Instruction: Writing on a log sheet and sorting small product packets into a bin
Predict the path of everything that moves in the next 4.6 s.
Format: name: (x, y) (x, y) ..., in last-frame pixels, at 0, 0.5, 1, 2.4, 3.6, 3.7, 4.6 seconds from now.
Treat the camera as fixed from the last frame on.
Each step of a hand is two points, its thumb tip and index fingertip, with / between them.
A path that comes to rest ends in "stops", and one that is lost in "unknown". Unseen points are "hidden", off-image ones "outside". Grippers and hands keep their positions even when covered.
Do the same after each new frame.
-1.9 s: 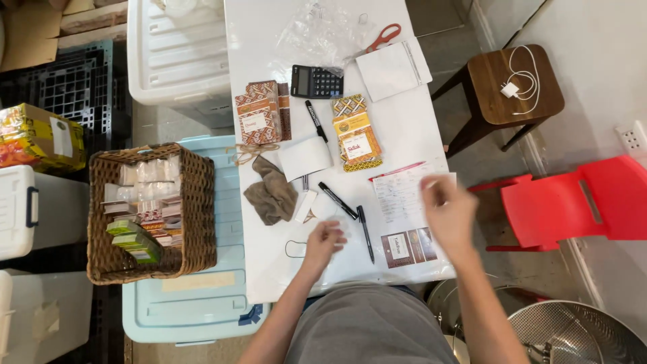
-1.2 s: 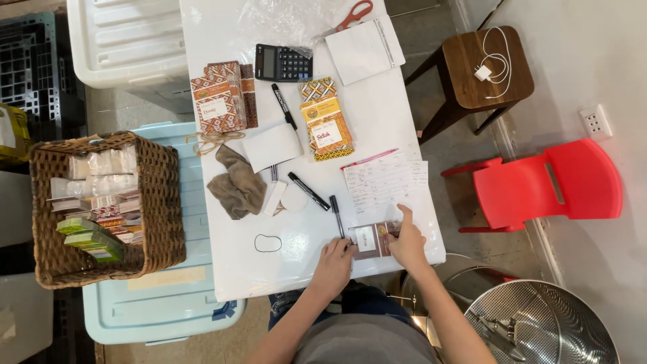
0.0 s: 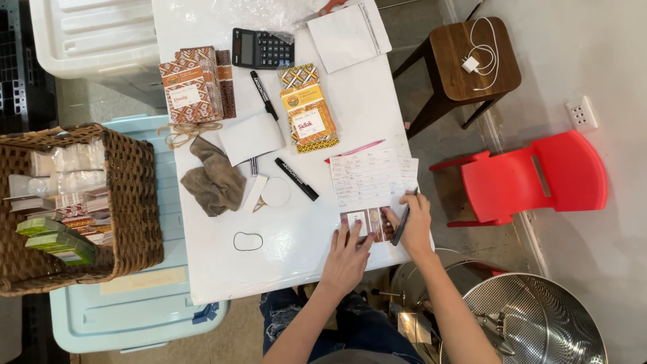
left hand: (367, 251)/(373, 234) (364, 247)/(365, 229) (379, 256)/(374, 236) (384, 258)/(383, 231) stops
right hand: (387, 210)/(402, 204) (395, 215)/(392, 213) (400, 211)/(395, 211) (396, 211)/(401, 208) (403, 211)/(399, 211) stops

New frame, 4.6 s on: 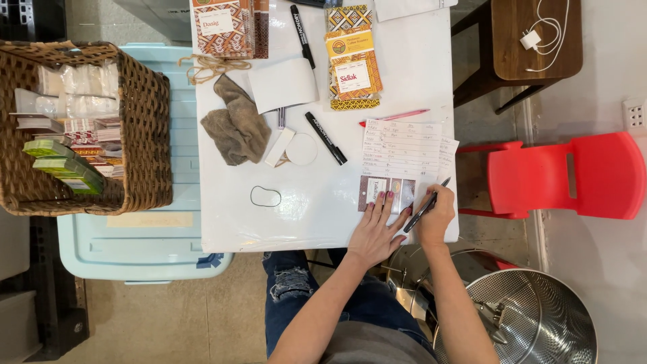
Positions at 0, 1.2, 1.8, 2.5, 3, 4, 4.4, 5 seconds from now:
black ballpoint pen: (426, 206) (434, 213) (406, 168) (395, 173) (419, 179) (458, 187) (463, 187) (467, 178)
small brown patterned packet with white label: (386, 195) (385, 196) (385, 196) (384, 196) (386, 195) (401, 196) stops
left hand: (406, 236)/(409, 209) (406, 237)/(409, 209) (406, 236)/(406, 212) (406, 237)/(403, 213) (407, 237)/(408, 210) (416, 237)/(424, 212) (417, 237)/(427, 212) (419, 236)/(429, 213)
right hand: (434, 192)/(430, 190) (440, 188)/(439, 188) (385, 152)/(383, 170) (372, 159)/(374, 177) (400, 164)/(401, 181) (462, 166)/(439, 165) (469, 166)/(444, 165) (469, 158)/(445, 159)

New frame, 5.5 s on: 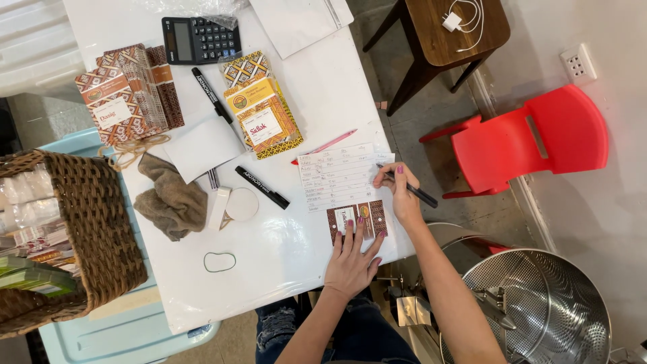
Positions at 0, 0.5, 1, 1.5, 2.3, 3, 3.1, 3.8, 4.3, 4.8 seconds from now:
black ballpoint pen: (408, 186) (408, 187) (408, 187) (395, 196) (384, 199) (410, 197) (411, 198) (383, 210) (368, 211) (335, 241)
small brown patterned packet with white label: (357, 222) (357, 222) (358, 222) (357, 223) (359, 222) (359, 222) (359, 221) (357, 221) (272, 258) (263, 260)
left hand: (381, 258)/(384, 232) (381, 258)/(384, 232) (381, 257)/(385, 232) (382, 257)/(384, 233) (382, 256)/(385, 232) (382, 258)/(385, 231) (382, 258)/(385, 231) (382, 259)/(385, 232) (312, 288)/(300, 260) (288, 283)/(283, 264)
right hand: (404, 165)/(382, 171) (405, 166)/(383, 170) (404, 166)/(383, 171) (367, 183)/(372, 204) (360, 187)/(369, 207) (386, 184)/(388, 201) (388, 184)/(389, 201) (372, 191)/(365, 184) (358, 194)/(355, 190) (327, 222)/(324, 215)

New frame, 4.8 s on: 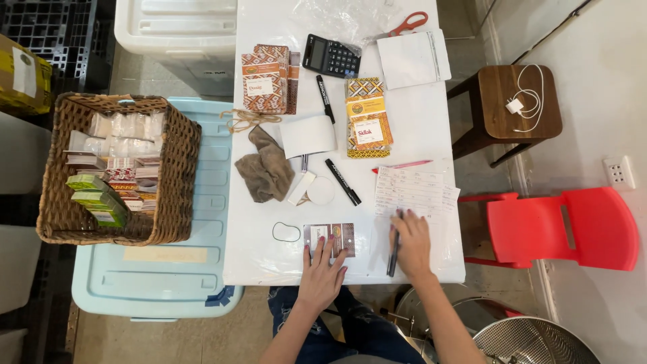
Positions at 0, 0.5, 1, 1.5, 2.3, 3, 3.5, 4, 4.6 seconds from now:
black ballpoint pen: (395, 244) (421, 246) (439, 251) (437, 249) (425, 247) (430, 246) (424, 244) stops
small brown patterned packet with white label: (330, 241) (329, 265) (393, 245) (398, 244) (396, 241) stops
left hand: (345, 267)/(346, 249) (324, 281)/(339, 268) (393, 259)/(405, 252) (397, 260)/(407, 249) stops
right hand: (392, 226)/(392, 219) (412, 236)/(414, 225) (425, 228)/(427, 226) (427, 235)/(430, 232) (413, 235)/(423, 232) (422, 231)/(430, 231) (410, 236)/(427, 229) stops

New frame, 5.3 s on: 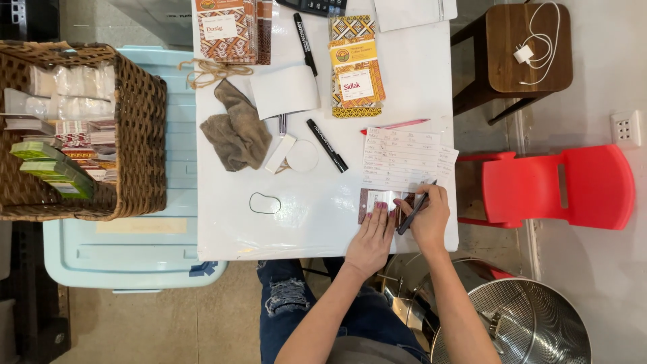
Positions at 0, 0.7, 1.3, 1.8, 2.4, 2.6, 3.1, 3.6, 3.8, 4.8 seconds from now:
black ballpoint pen: (417, 208) (416, 207) (426, 213) (434, 215) (398, 185) (396, 187) (396, 189) (440, 196) (462, 194) (456, 187)
small brown patterned packet with white label: (386, 207) (387, 207) (386, 208) (385, 208) (385, 207) (384, 209) (384, 210) (386, 208) (387, 207) (409, 210)
left hand: (386, 235)/(394, 215) (386, 235)/(393, 215) (385, 236)/(394, 216) (385, 236)/(393, 216) (388, 235)/(393, 219) (387, 235)/(393, 220) (387, 234)/(392, 219) (386, 234)/(393, 216) (388, 235)/(395, 216) (416, 241)/(430, 220)
right hand: (397, 199)/(418, 194) (396, 201)/(418, 194) (409, 201)/(427, 197) (426, 191)/(425, 192) (373, 173)/(375, 190) (373, 174)/(374, 192) (379, 178)/(383, 194) (422, 180)/(421, 197) (461, 173)/(434, 183) (450, 165)/(427, 170)

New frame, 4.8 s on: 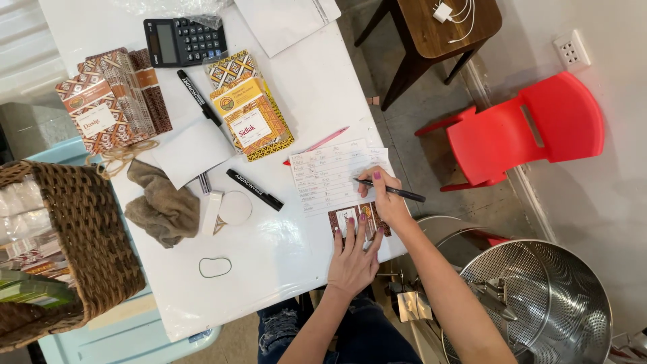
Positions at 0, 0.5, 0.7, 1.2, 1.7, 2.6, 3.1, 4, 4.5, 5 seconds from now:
black ballpoint pen: (391, 190) (391, 190) (391, 190) (389, 192) (389, 193) (388, 196) (388, 200) (413, 196) (387, 228) (393, 234)
left hand: (375, 253)/(381, 228) (375, 253)/(384, 228) (374, 252)/(384, 228) (374, 253)/(383, 227) (375, 252)/(383, 228) (375, 252)/(383, 228) (375, 252)/(383, 227) (375, 253)/(383, 228) (375, 255)/(377, 234) (379, 278)/(375, 242)
right hand: (377, 171)/(359, 181) (378, 172)/(360, 181) (377, 172)/(361, 182) (376, 174)/(360, 182) (375, 175)/(360, 183) (359, 191)/(370, 205) (362, 192)/(374, 206) (387, 182)/(393, 200) (375, 214)/(376, 209) (394, 224)/(382, 216)

